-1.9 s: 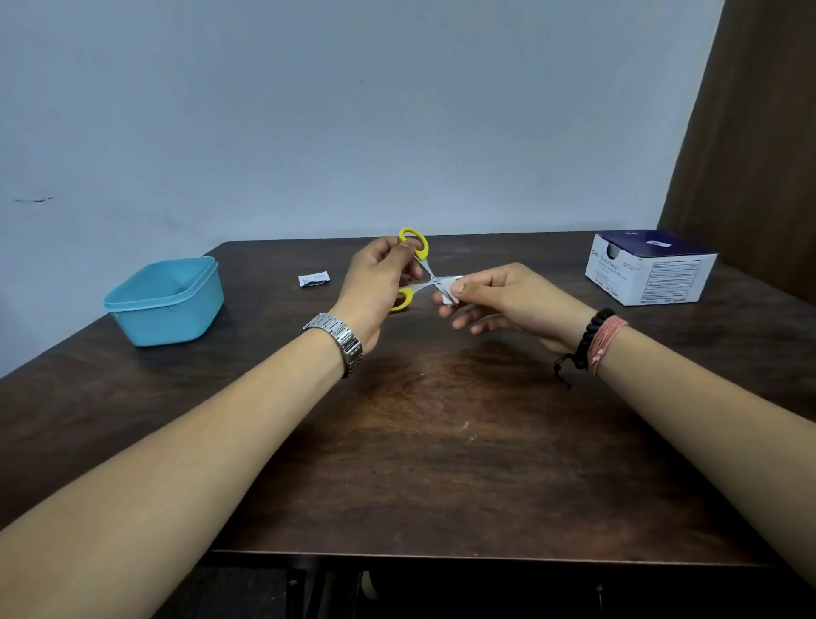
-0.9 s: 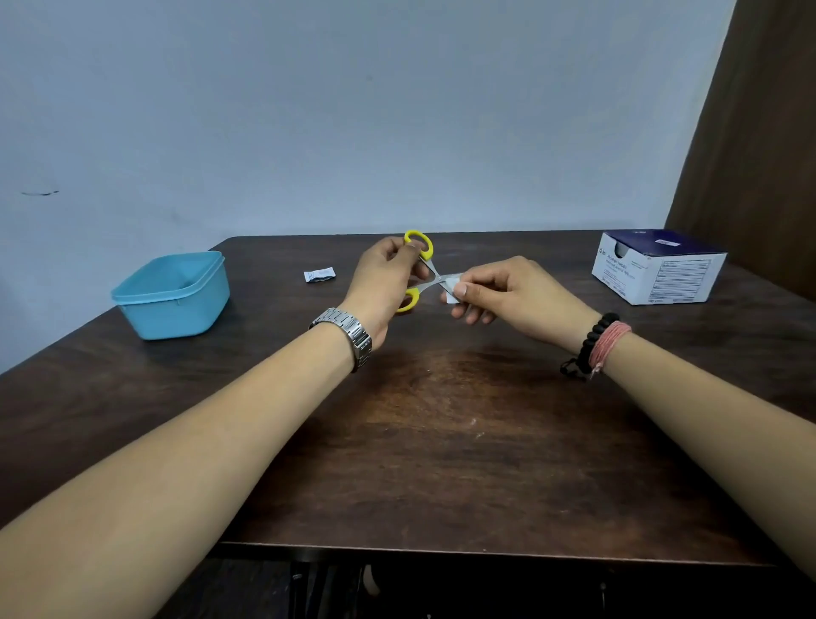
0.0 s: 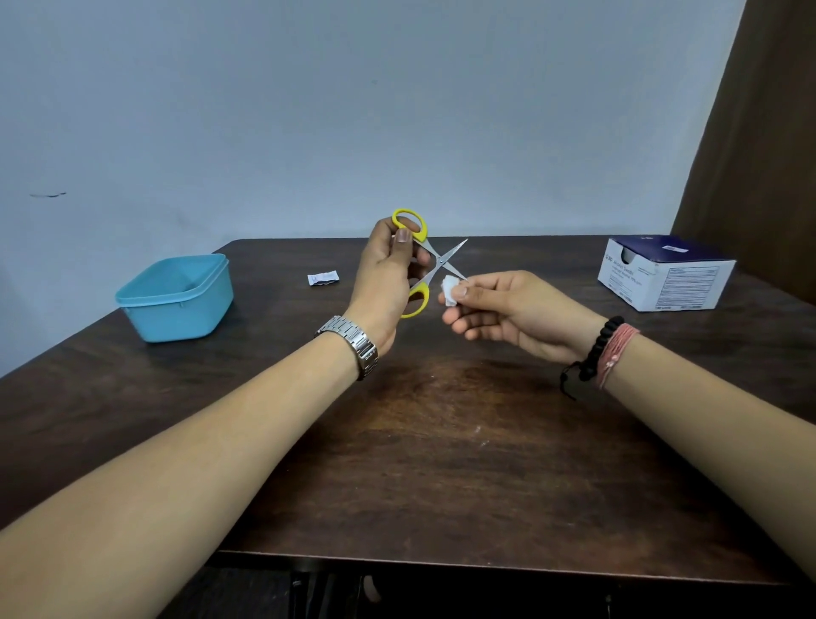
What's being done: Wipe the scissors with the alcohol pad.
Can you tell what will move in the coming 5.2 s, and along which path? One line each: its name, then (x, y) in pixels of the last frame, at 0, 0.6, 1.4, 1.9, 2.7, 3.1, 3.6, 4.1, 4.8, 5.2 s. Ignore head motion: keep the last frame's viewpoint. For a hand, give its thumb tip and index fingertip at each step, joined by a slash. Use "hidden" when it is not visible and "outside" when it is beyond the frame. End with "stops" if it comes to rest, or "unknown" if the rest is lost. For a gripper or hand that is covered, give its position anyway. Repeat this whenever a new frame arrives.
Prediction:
yellow-handled scissors: (431, 262) (439, 264) (427, 271) (464, 300) (472, 315) (460, 307) (463, 300) (445, 285) (450, 291) (442, 282)
white alcohol pad: (450, 290) (454, 281) (473, 262) (469, 266) (480, 251) (468, 259) (471, 257) (453, 279) (456, 283) (434, 312)
left hand: (404, 226)/(423, 232) (412, 228)/(431, 238) (407, 235)/(420, 241) (455, 255)/(464, 261) (474, 273)/(476, 260) (466, 271)/(474, 254) (470, 287)/(479, 244) (447, 271)/(457, 239) (449, 273)/(455, 250) (439, 268)/(440, 256)
right hand: (452, 292)/(439, 302) (455, 294)/(446, 291) (477, 263)/(467, 266) (471, 265)/(478, 263) (484, 251)/(489, 254) (469, 259)/(478, 262) (475, 258)/(483, 262) (460, 284)/(464, 281) (463, 291)/(467, 286) (450, 314)/(449, 312)

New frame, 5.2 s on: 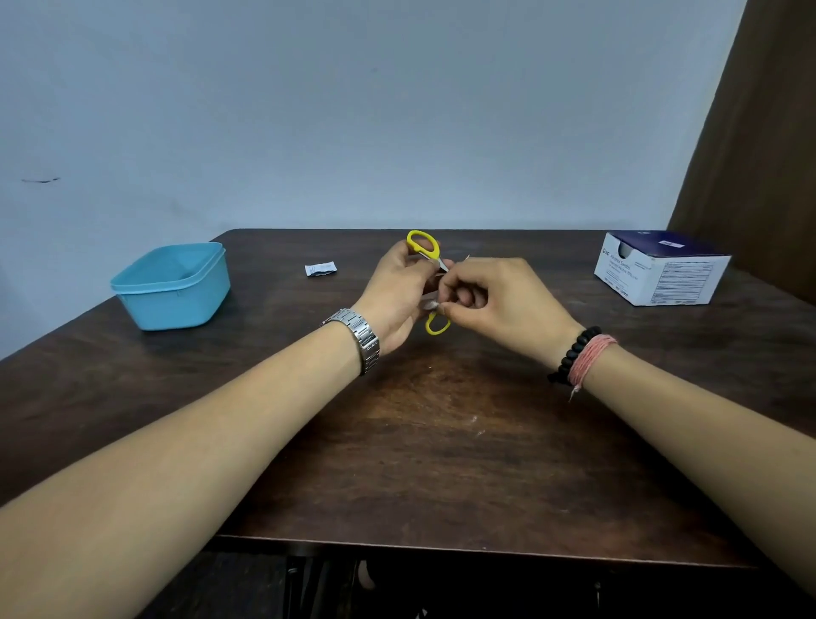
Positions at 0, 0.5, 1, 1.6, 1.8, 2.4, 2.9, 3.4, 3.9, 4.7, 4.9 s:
yellow-handled scissors: (439, 276) (435, 266) (440, 277) (448, 285) (448, 281) (435, 268) (434, 275) (429, 261) (422, 273) (436, 311) (446, 319)
white alcohol pad: (431, 305) (422, 324) (446, 304) (455, 281) (460, 279) (463, 273) (496, 236) (468, 280) (441, 311) (440, 293) (466, 265)
left hand: (436, 262)/(437, 250) (428, 256)/(428, 244) (434, 259)/(434, 247) (451, 265)/(454, 253) (453, 262)/(462, 252) (427, 207)/(456, 226) (443, 239)/(470, 246) (463, 254)/(458, 232) (429, 273)/(429, 233) (440, 238)/(472, 253) (458, 246)/(483, 274)
right hand: (446, 308)/(446, 306) (434, 324)/(436, 323) (452, 305)/(457, 303) (464, 280)/(468, 279) (466, 279)/(471, 279) (464, 273)/(469, 276) (496, 235)/(494, 234) (467, 279)/(471, 277) (443, 308)/(449, 307) (453, 298)/(455, 302) (464, 267)/(474, 274)

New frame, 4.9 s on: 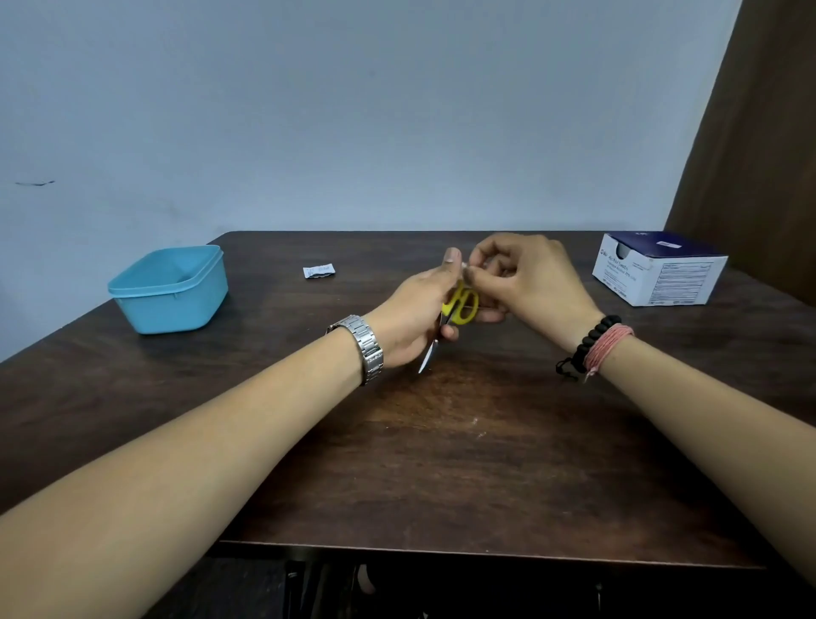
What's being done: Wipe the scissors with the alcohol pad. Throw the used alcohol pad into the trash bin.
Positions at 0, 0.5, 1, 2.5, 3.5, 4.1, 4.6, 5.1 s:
yellow-handled scissors: (446, 320) (440, 310) (422, 290) hidden hidden hidden hidden hidden
white alcohol pad: (465, 267) (451, 288) (423, 320) (461, 280) (483, 249) hidden hidden hidden
printed alcohol pad wrapper: hidden hidden hidden (332, 267) (486, 251) (470, 251) (476, 246) (483, 254)
left hand: (457, 248)/(483, 275) (439, 246)/(470, 266) (398, 232)/(437, 244) (335, 264)/(329, 261) (473, 249)/(468, 246) (461, 258)/(455, 250) (477, 251)/(478, 252) (473, 265)/(478, 267)
right hand: (463, 268)/(473, 275) (460, 293)/(464, 297) (431, 328)/(435, 329) (459, 279)/(482, 279) (489, 243)/(495, 243) (503, 261)/(487, 236) (482, 256)/(484, 253) (478, 262)/(484, 253)

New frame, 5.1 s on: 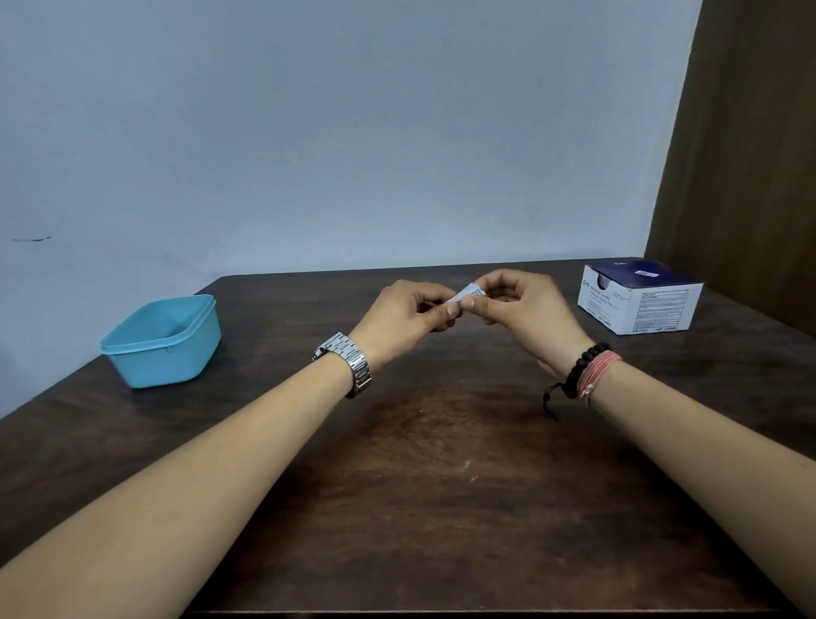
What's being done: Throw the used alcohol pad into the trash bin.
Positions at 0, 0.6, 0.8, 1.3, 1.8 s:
printed alcohol pad wrapper: (467, 295) (464, 285) (461, 303) (450, 300) (474, 285)
left hand: (459, 305)/(464, 306) (460, 294)/(459, 292) (459, 299)/(457, 294) (451, 304)/(444, 296) (474, 295)/(469, 286)
right hand: (462, 302)/(468, 293) (465, 291)/(471, 289) (462, 301)/(469, 293) (451, 317)/(449, 292) (468, 289)/(483, 288)

